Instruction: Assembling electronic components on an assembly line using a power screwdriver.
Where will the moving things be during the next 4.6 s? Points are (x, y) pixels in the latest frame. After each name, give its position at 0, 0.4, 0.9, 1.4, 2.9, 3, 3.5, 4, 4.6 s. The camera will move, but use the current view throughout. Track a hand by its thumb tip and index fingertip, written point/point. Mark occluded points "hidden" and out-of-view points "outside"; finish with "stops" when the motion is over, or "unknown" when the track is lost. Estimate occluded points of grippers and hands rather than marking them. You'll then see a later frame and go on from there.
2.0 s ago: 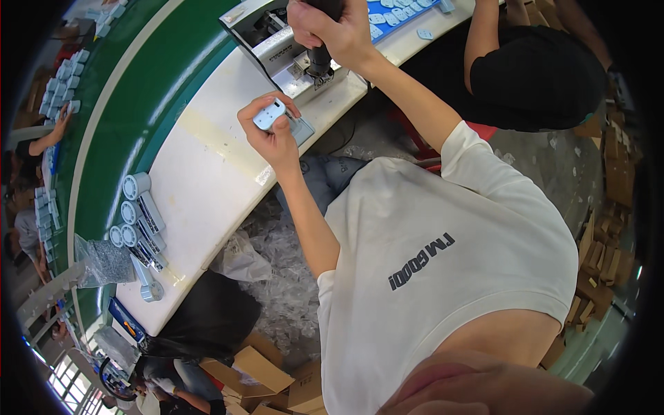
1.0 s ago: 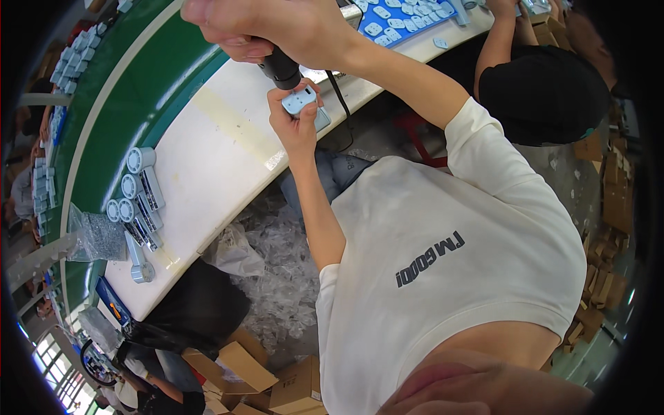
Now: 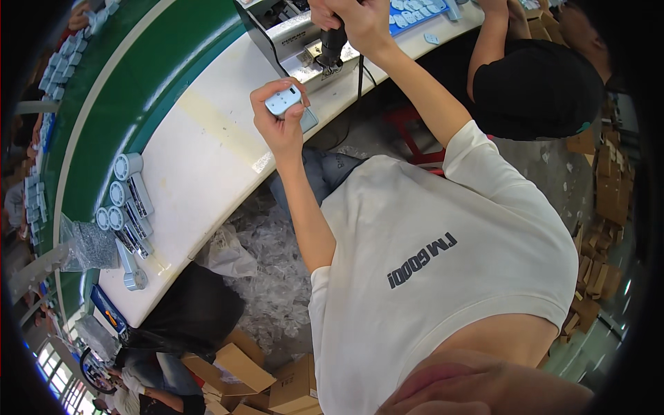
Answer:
black electric screwdriver: (333, 31) (334, 29) (304, 37) (280, 44) (342, 32) (334, 31) (262, 73) (311, 40) outside
light blue handheld fan: (290, 106) (290, 104) (290, 106) (292, 107) (290, 107) (292, 106) (291, 110) (295, 107) (306, 123)
right hand: outside outside outside outside outside outside (171, 23)/(177, 9) outside (165, 74)/(174, 32)

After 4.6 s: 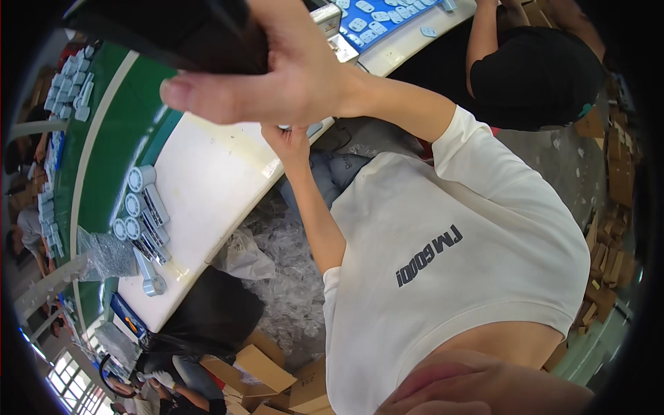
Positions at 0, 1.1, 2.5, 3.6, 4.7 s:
black electric screwdriver: (192, 31) (350, 19) outside outside outside
light blue handheld fan: (309, 129) (174, 33) outside stops
light blue handheld fan: (147, 191) (147, 191) (216, 196) (256, 161) (288, 141)
left hand: (302, 112)/(276, 98) (200, 31)/(166, 23) (193, 200)/(181, 192) (252, 154)/(235, 146) (296, 139)/(273, 120)
right hand: (160, 110)/(163, 68) (337, 43)/(345, 22) (361, 22)/(361, 5) outside (361, 24)/(366, 15)

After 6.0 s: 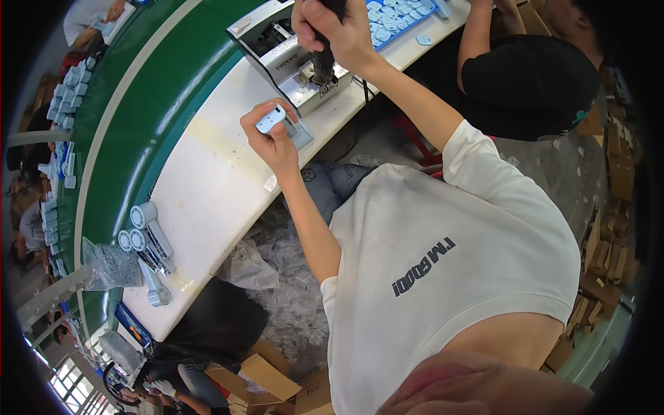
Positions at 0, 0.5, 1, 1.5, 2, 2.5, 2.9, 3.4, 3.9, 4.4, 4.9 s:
black electric screwdriver: (325, 44) (314, 56) (222, 107) (227, 113) (304, 66) (316, 57) (321, 57) (232, 102) (239, 117) (243, 130) (375, 51)
right hand: (301, 1)/(304, 16) outside (118, 70)/(156, 67) (127, 85)/(152, 82) outside/(278, 22) (289, 5)/(294, 25) outside/(304, 23) (116, 28)/(169, 62) (138, 86)/(173, 88) (140, 100)/(160, 91) (396, 27)/(362, 22)

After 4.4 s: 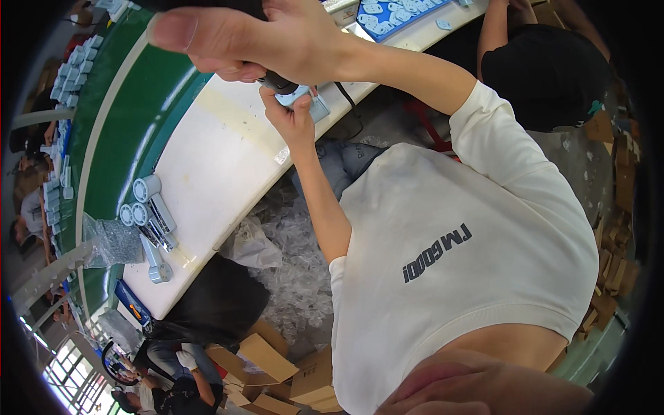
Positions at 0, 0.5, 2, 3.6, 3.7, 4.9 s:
black electric screwdriver: (272, 77) (410, 21) (426, 0) (341, 79) (339, 80) (364, 20)
light blue handheld fan: (301, 100) (316, 82) (245, 1) stops
light blue handheld fan: (153, 199) (153, 199) (171, 190) (362, 121) (362, 122) (311, 93)
left hand: (306, 96)/(279, 74) (285, 94)/(272, 73) (172, 216)/(164, 224) (382, 142)/(356, 111) (384, 145)/(357, 114) (317, 92)/(296, 75)
right hand: (158, 29)/(179, 34) outside outside (369, 135)/(348, 89) (367, 138)/(346, 89) outside

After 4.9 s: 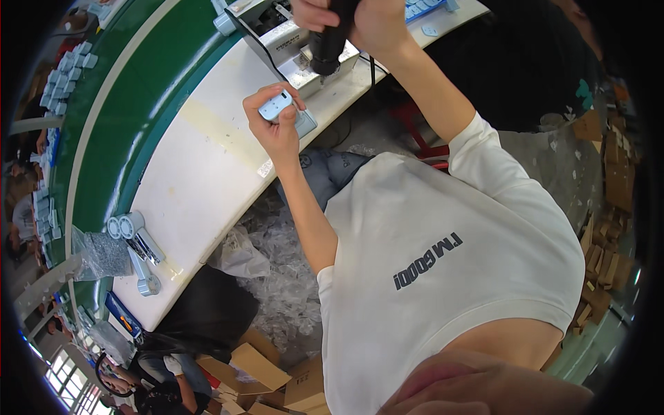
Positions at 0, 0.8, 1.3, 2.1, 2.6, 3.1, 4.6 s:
black electric screwdriver: (332, 36) (237, 102) (316, 44) (332, 40) (238, 79) (246, 115) (411, 12)
light blue handheld fan: (285, 111) (291, 111) (290, 107) (288, 112) (291, 111) (295, 113) (165, 69)
left hand: (294, 107)/(274, 89) (300, 105)/(276, 92) (299, 108)/(279, 87) (299, 112)/(278, 91) (301, 105)/(276, 94) (306, 109)/(277, 94) (122, 142)/(101, 153)
right hand: outside (99, 83)/(129, 76) outside outside/(311, 6) (124, 7)/(171, 47) (117, 86)/(156, 76) (384, 24)/(389, 23)

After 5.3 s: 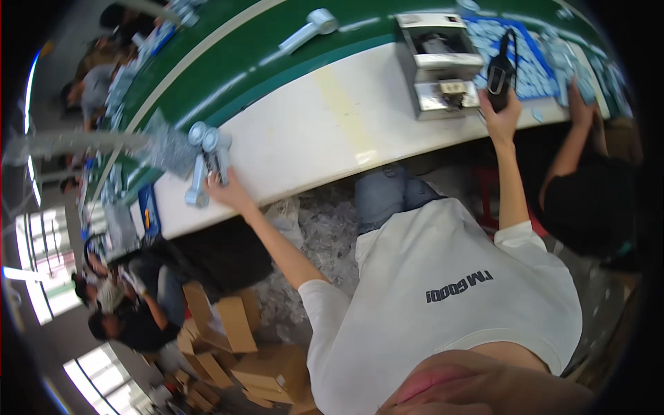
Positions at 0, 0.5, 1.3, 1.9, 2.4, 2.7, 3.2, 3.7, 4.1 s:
black electric screwdriver: (500, 79) (527, 61) (508, 69) (449, 162) (509, 89) (476, 76) (490, 82) (463, 72) hidden
light blue handheld fan: (216, 153) (328, 142) (422, 139) (460, 196) (426, 113) stops
left hand: (230, 167)/(213, 172) (268, 145)/(248, 138) (433, 131)/(432, 117) (458, 206)/(472, 184) (422, 114)/(411, 86) (436, 122)/(423, 96) (435, 117)/(423, 98) stops
right hand: (478, 90)/(488, 81) (510, 58)/(520, 60) (490, 76)/(492, 72) (475, 187)/(450, 144) (557, 35)/(522, 34) (483, 34)/(469, 45) (536, 26)/(498, 30) (489, 9)/(444, 18) outside/(477, 6)

